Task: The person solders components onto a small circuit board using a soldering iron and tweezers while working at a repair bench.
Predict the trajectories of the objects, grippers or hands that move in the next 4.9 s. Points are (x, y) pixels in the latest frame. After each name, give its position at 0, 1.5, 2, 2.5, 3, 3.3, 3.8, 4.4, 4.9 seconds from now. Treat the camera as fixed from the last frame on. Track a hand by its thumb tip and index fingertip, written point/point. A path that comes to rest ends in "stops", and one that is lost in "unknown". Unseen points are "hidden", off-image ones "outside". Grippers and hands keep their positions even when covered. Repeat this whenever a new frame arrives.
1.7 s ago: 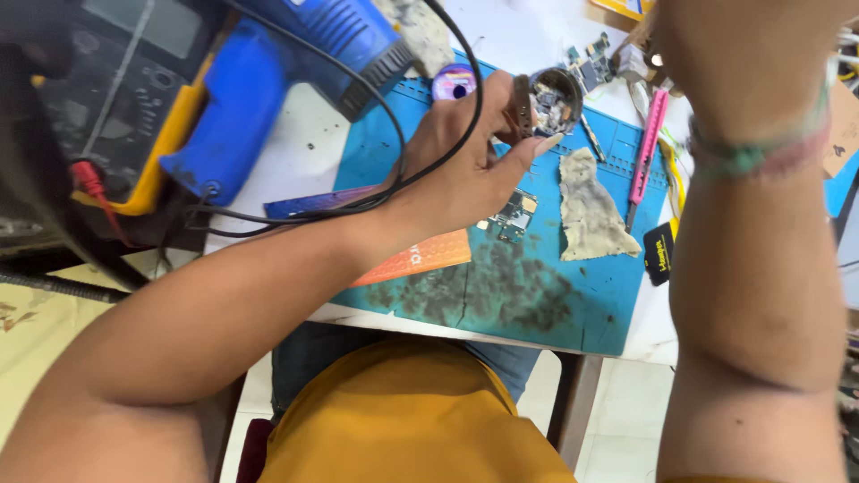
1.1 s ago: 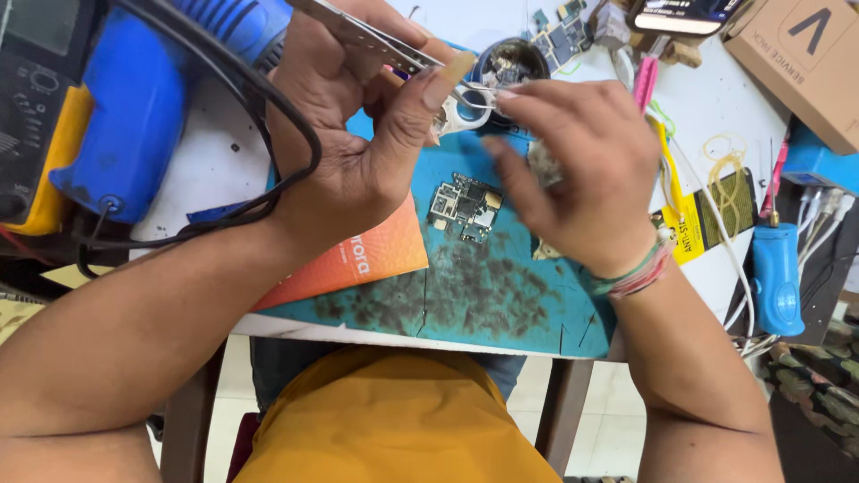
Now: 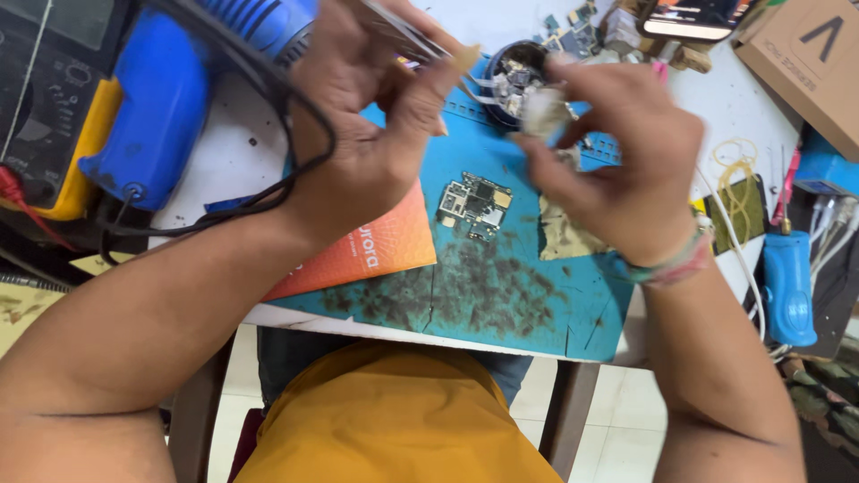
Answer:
curved metal tweezers: (413, 44) (458, 110) (458, 111) (459, 109) (454, 113) (455, 112) (450, 117) (457, 114) (500, 193)
white magnifying loupe: (544, 113) (521, 216) (521, 215) (523, 215) (521, 216) (520, 214) (517, 211) (569, 166) (563, 148)
left hand: (462, 76)/(429, 47) (486, 135)/(469, 115) (482, 136)/(469, 116) (492, 136)/(474, 114) (480, 139)/(466, 123) (482, 138)/(467, 118) (474, 144)/(461, 123) (481, 140)/(463, 114) (511, 206)/(501, 177)
right hand: (528, 135)/(554, 64) (525, 215)/(559, 182) stops

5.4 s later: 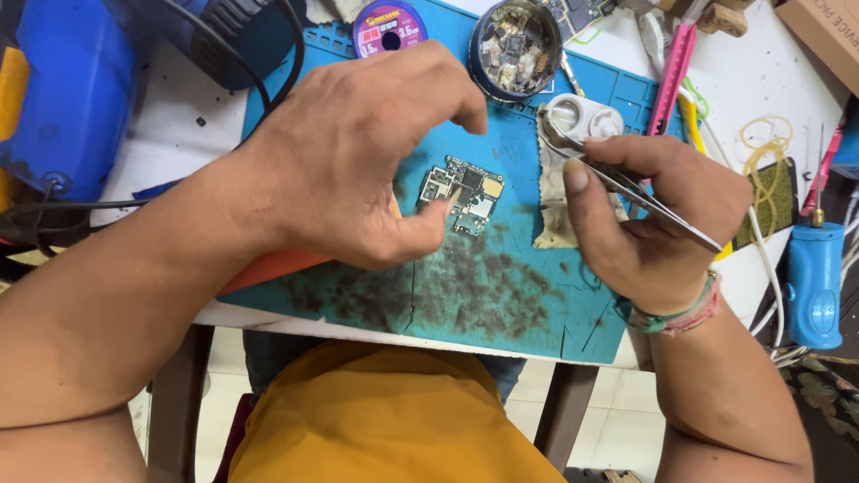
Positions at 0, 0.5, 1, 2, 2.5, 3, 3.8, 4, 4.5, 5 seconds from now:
curved metal tweezers: (631, 190) (584, 205) (625, 199) hidden hidden (623, 124) stops
small green circuit board: (462, 195) (462, 195) (470, 190) (448, 218) (443, 216) (457, 203) (431, 209) stops
black soldering iron: hidden hidden hidden hidden hidden hidden (626, 241) (596, 250) (573, 276) (568, 273)
left hand: (438, 201)/(469, 124) (427, 225)/(443, 156) (469, 252)/(440, 151) (416, 249)/(460, 174) (434, 249)/(483, 153) (475, 221)/(488, 137) (405, 249)/(413, 163) stops
right hand: (579, 158)/(600, 146) (533, 193)/(550, 170) (574, 156)/(587, 139) outside unknown

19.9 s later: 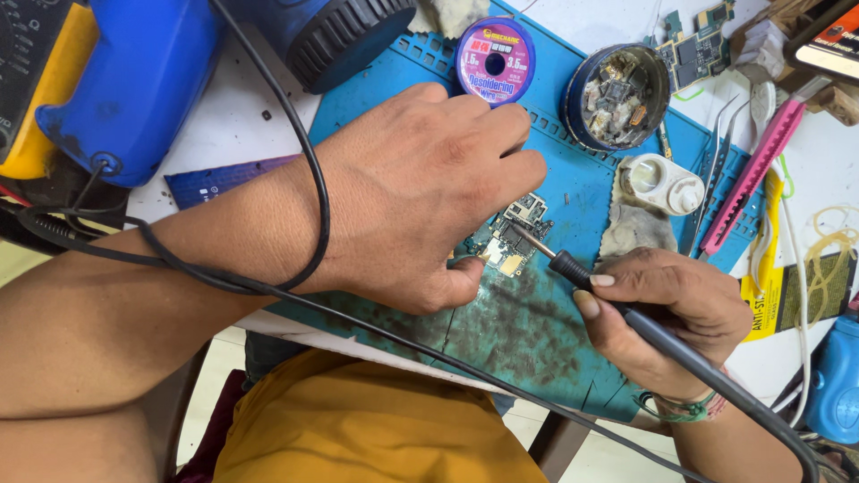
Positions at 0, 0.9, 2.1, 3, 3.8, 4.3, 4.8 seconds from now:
small green circuit board: (511, 233) (511, 233) (511, 233) (522, 202) (559, 166) (561, 173) (541, 187)
black soldering iron: (624, 313) (620, 317) (701, 334) (771, 328) (754, 318) (748, 317) (726, 324)
left hand: (473, 270)/(500, 190) (471, 270)/(498, 191) (521, 301)/(537, 224) (527, 263)/(543, 180) (548, 236)/(525, 168) (551, 235)/(555, 162) (528, 251)/(579, 156)
right hand: (587, 294)/(604, 284) (586, 299)/(601, 287) (660, 309)/(677, 301) (753, 299)/(772, 290) (741, 297)/(760, 287) (733, 296)/(754, 285) (699, 300)/(719, 290)

